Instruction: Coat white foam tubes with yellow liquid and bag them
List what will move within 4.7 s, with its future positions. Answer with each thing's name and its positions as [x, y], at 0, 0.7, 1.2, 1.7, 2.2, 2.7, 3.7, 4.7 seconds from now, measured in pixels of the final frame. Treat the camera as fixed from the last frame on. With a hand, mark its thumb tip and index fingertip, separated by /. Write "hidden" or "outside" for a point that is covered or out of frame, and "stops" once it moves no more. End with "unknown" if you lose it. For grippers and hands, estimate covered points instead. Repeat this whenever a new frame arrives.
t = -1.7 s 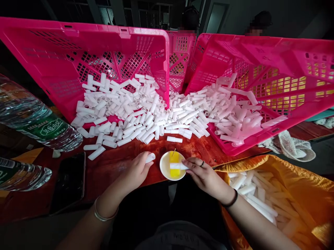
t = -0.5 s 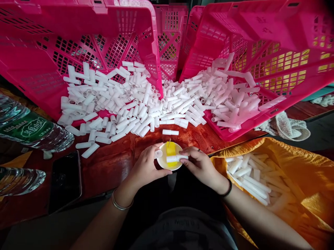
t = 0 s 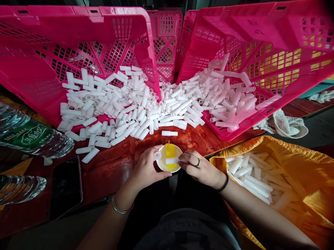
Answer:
white tube: [157, 156] [176, 173] hidden hidden hidden hidden hidden hidden
white tube: [174, 161] [184, 169] hidden hidden hidden hidden hidden hidden
white tube: [90, 155] [90, 155] [90, 155] [106, 163] [157, 159] [156, 157] [156, 158] [160, 163]
white tube: [170, 133] [170, 133] [170, 133] [180, 131] [171, 164] [173, 161] [173, 161] [176, 161]
left hand: [169, 173]/[161, 150] [178, 176]/[176, 177] [109, 160]/[104, 150] [109, 163]/[110, 158] [171, 180]/[160, 152] [169, 175]/[161, 152] [169, 174]/[162, 152] [156, 166]/[162, 159]
right hand: [184, 166]/[178, 168] [186, 163]/[191, 174] [225, 152]/[231, 149] [178, 136]/[179, 135] [182, 165]/[174, 162] [181, 164]/[176, 159] [181, 164]/[177, 158] [179, 164]/[176, 158]

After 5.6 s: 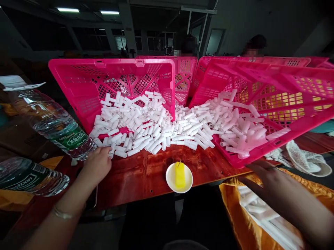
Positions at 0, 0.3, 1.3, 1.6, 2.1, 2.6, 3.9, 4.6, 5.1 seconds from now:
white tube: [109, 154] [110, 154] [162, 172] [169, 171] [169, 172] [169, 172] [207, 231] hidden hidden
white tube: hidden [195, 144] [186, 170] [185, 173] [186, 176] [186, 176] [224, 227] hidden hidden
white tube: [134, 151] [134, 151] [134, 151] [134, 151] [134, 151] [134, 151] [134, 151] [141, 165] [165, 174]
white tube: hidden hidden [190, 145] [190, 145] [190, 145] [190, 145] [190, 145] [193, 166] [185, 170]
left hand: [115, 157]/[117, 152] [113, 157]/[111, 154] [169, 179]/[166, 171] [181, 196]/[174, 166] [179, 194]/[174, 168] [179, 193]/[174, 167] [193, 218]/[193, 212] [141, 167]/[143, 162] [177, 194]/[170, 165]

